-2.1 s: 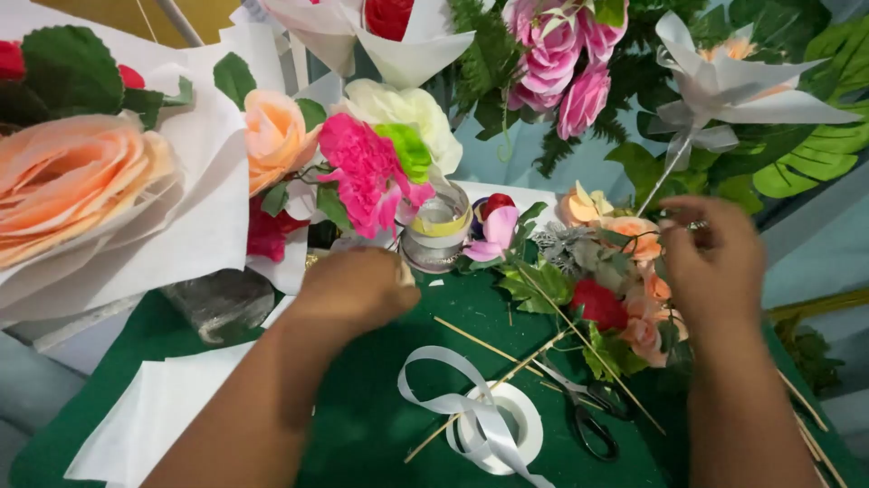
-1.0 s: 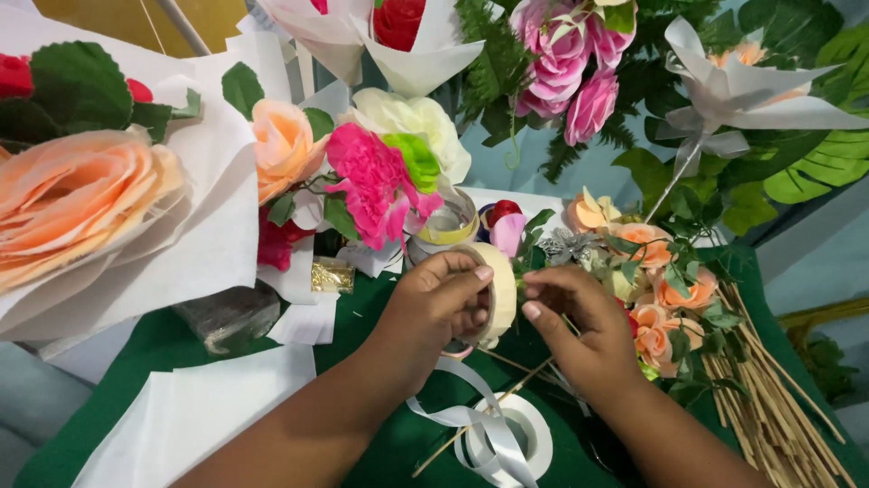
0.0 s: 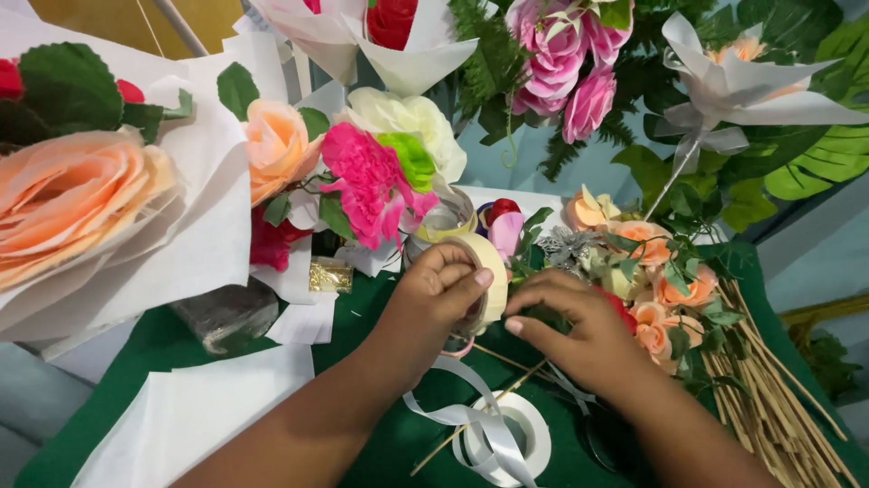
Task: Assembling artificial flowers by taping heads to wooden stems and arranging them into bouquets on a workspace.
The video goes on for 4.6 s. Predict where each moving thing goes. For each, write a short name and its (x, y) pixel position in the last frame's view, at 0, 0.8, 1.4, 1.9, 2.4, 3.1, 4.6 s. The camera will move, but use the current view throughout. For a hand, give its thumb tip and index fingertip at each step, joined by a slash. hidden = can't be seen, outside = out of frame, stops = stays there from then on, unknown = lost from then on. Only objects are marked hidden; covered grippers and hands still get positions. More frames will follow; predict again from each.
beige masking tape roll: (474, 283) (463, 271) (406, 269) (370, 318) stops
small strip of tape: hidden (512, 291) (534, 299) (505, 293) (504, 287) (509, 297) (504, 320)
left hand: (485, 275)/(479, 265) (481, 304)/(485, 258) (429, 309)/(429, 264) (474, 264)/(490, 271) (496, 288)/(495, 300) (498, 310)/(504, 307) (499, 326)/(503, 274)
right hand: (509, 322)/(503, 309) (519, 302)/(520, 289) (548, 307)/(547, 311) (535, 313)/(515, 299) (518, 312)/(508, 289) (524, 302)/(516, 295) (568, 284)/(555, 269)

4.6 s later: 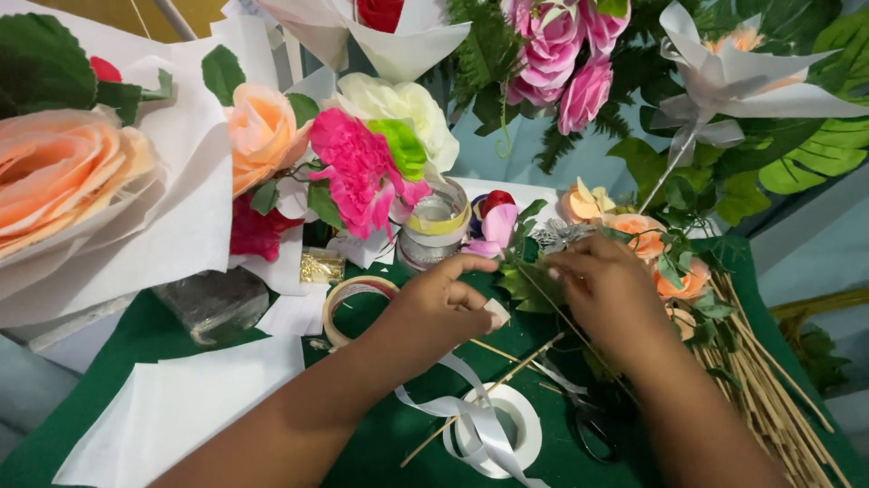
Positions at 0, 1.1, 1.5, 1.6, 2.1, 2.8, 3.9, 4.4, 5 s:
small strip of tape: (497, 313) (479, 292) (477, 275) (479, 276) (484, 275) (495, 290) stops
black-handled scissors: (581, 407) (585, 409) (559, 347) (578, 288) (515, 285) (518, 297) stops
left hand: (492, 320)/(497, 267) (478, 293)/(473, 274) (478, 282)/(477, 248) (481, 284)/(475, 237) (476, 281)/(463, 223) (487, 299)/(481, 239) (485, 296)/(483, 238) (484, 295)/(480, 237) (481, 287)/(490, 277)
right hand: (562, 277)/(550, 263) (559, 394)/(575, 380) (561, 315)/(554, 314) (577, 278)/(563, 275) (524, 299)/(515, 273) (511, 304)/(498, 284) (513, 301)/(498, 285) (513, 301)/(499, 283) (510, 304)/(503, 293)

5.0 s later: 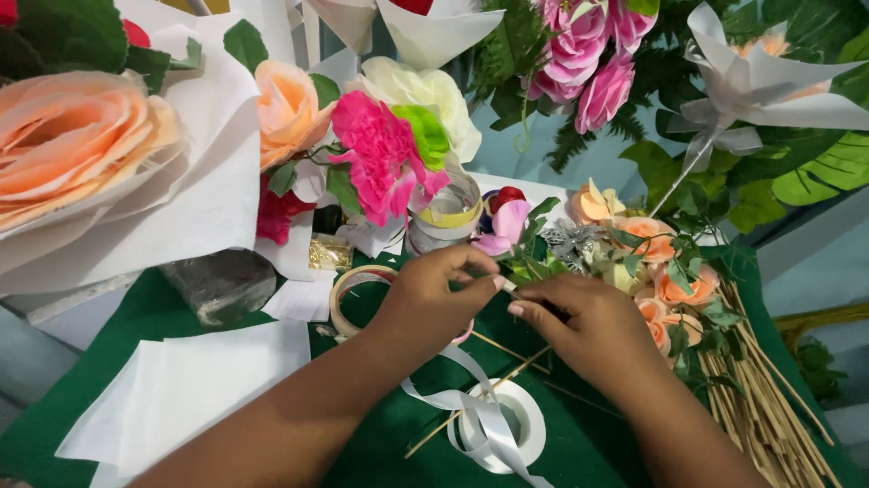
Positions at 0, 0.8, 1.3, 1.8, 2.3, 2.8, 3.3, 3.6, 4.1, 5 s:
small strip of tape: (504, 283) (451, 245) (450, 265) (450, 283) (451, 280) (452, 276) (453, 273) (485, 267) (604, 255) (693, 139)
black-handled scissors: (527, 298) (498, 310) (492, 313) (488, 295) hidden hidden hidden (516, 322) stops
lilac-pink flower on wooden stem: (505, 226) (505, 226) (505, 226) (505, 226) (505, 226) (505, 226) (505, 226) (505, 226) (505, 226) (621, 87)
red rose on wooden stem: (606, 304) (606, 304) (606, 304) (606, 304) (606, 304) (606, 304) (606, 304) (608, 305) (611, 306) (594, 194)
white satin ribbon: (455, 399) (455, 399) (455, 399) (455, 399) (455, 399) (455, 399) (455, 399) (455, 399) (455, 399) (484, 358)
left hand: (492, 283)/(500, 273) (438, 246)/(453, 228) (424, 265)/(415, 275) (438, 273)/(434, 282) (402, 251)/(390, 254) (411, 240)/(410, 244) (440, 246)/(453, 228) (453, 264)/(466, 241) (515, 364)/(503, 367) (486, 288)/(491, 296)
right hand: (519, 302)/(511, 290) (497, 321)/(486, 303) (492, 322)/(485, 307) (466, 298)/(457, 280) (423, 297)/(428, 301) (421, 304)/(430, 296) (470, 278)/(464, 275) (495, 275)/(495, 271) (609, 276)/(594, 261) (651, 198)/(684, 156)

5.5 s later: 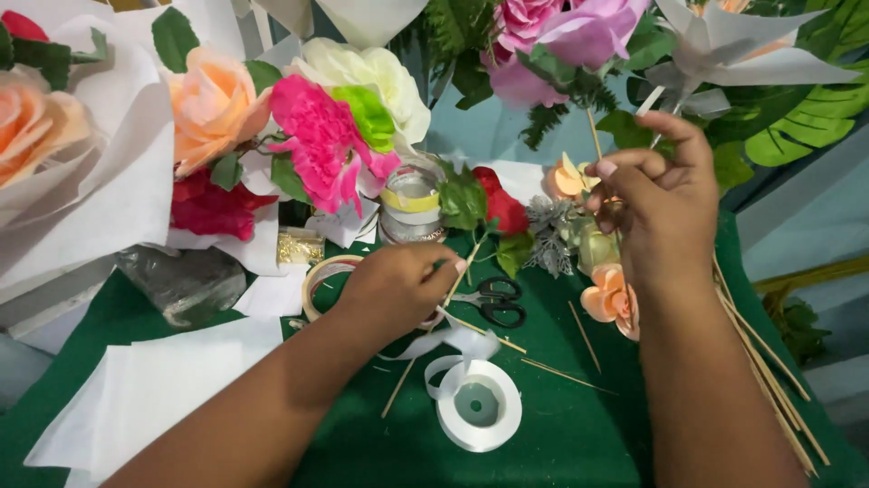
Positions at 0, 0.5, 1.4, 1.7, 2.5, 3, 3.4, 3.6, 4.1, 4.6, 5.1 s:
small strip of tape: (650, 100) (629, 114) (553, 150) (555, 145) hidden hidden hidden hidden hidden hidden hidden
black-handled scissors: (487, 301) (487, 301) (487, 301) (487, 301) (480, 297) (514, 276) (517, 256) (490, 264) (486, 263) stops
lilac-pink flower on wooden stem: (570, 41) (558, 49) (512, 99) (504, 98) (526, 164) stops
white satin ribbon: (451, 342) (493, 372) (440, 328) (438, 329) (435, 328) (429, 323) stops
left hand: (453, 264)/(455, 271) (501, 394)/(503, 365) (454, 235)/(465, 226) (457, 240)/(466, 237) (434, 228)/(448, 230) (429, 224)/(438, 230) (426, 217)/(435, 234) (433, 221)/(443, 233) stops
right hand: (605, 165)/(642, 125) (590, 172)/(622, 135) (549, 193)/(550, 167) (532, 204)/(548, 170) (503, 309)/(466, 230) (532, 304)/(514, 220) (498, 285)/(515, 164) (473, 302)/(486, 180) (471, 297)/(482, 179) (470, 294)/(479, 182) (471, 294)/(476, 184)

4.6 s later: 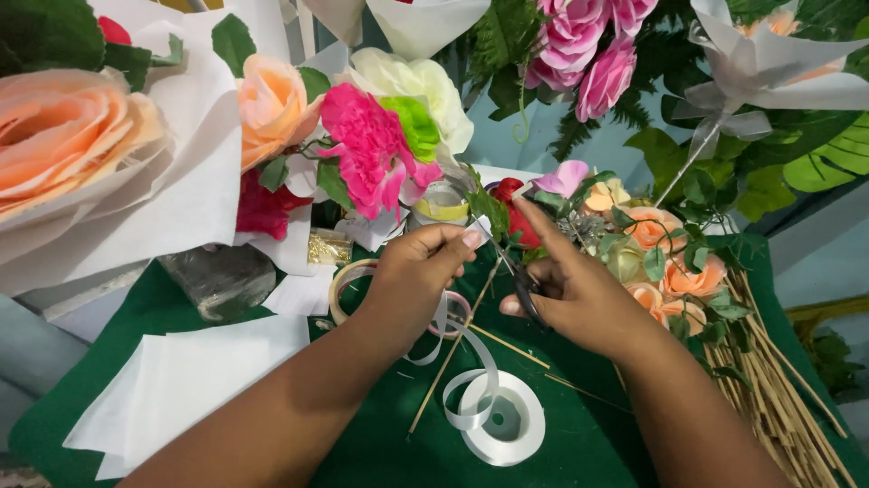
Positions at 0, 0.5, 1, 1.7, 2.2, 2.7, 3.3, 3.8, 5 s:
black-handled scissors: (517, 275) (517, 275) (517, 274) (516, 275) (529, 265) (512, 295) (518, 296) (546, 311) (516, 322)
left hand: (474, 235)/(484, 244) (473, 235)/(481, 245) (471, 234)/(482, 239) (472, 234)/(479, 244) (467, 233)/(473, 249) (461, 226)/(470, 237) (457, 232)/(465, 252) (458, 250)/(472, 243) (486, 266)/(493, 263)
right hand: (502, 307)/(515, 195) (503, 307)/(512, 197) (502, 308)/(514, 198) (502, 310)/(512, 201) (518, 299)/(525, 193) (518, 340)/(509, 244) (522, 326)/(519, 232) (570, 333)/(554, 245) (535, 273)/(533, 275)

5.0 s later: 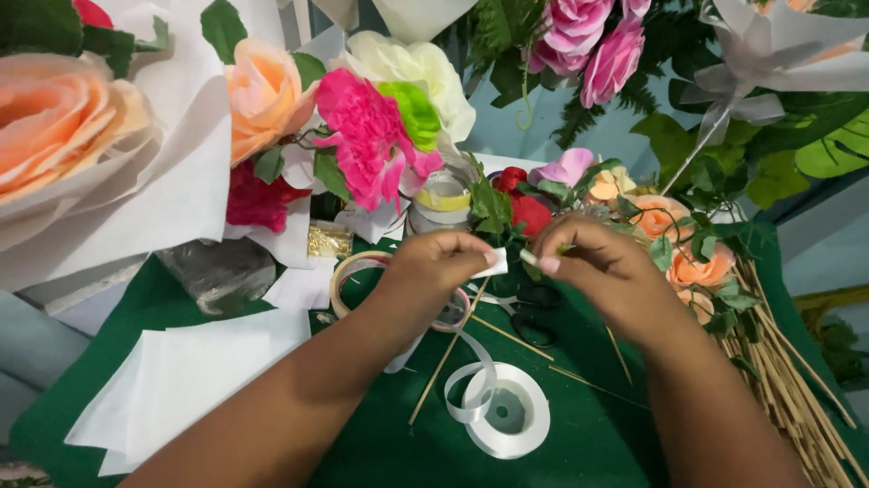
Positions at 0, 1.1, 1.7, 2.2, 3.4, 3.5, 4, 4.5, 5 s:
small strip of tape: (530, 258) (519, 285) (517, 273) (500, 242) hidden hidden hidden hidden (521, 220)
lilac-pink flower on wooden stem: (566, 168) (566, 168) (566, 168) (566, 168) (461, 219) (426, 245) (496, 168) (531, 130) (511, 135)
white satin ribbon: (459, 333) (464, 335) (462, 331) (457, 333) (457, 331) (461, 336) (470, 342) (470, 389) (471, 328)
left hand: (490, 255)/(498, 253) (497, 276)/(517, 277) (499, 273)/(507, 269) (488, 245)/(497, 239) (452, 229)/(484, 241) (462, 244)/(490, 250) (514, 308)/(507, 241) (524, 353)/(536, 325) (496, 241)/(508, 224)
right hand: (541, 263)/(539, 265) (523, 290)/(538, 291) (534, 272)/(536, 233) (594, 245)/(600, 245) (493, 305)/(500, 301) (477, 311)/(476, 296) (516, 266)/(510, 251) (590, 226)/(572, 223) (562, 239)/(550, 234)

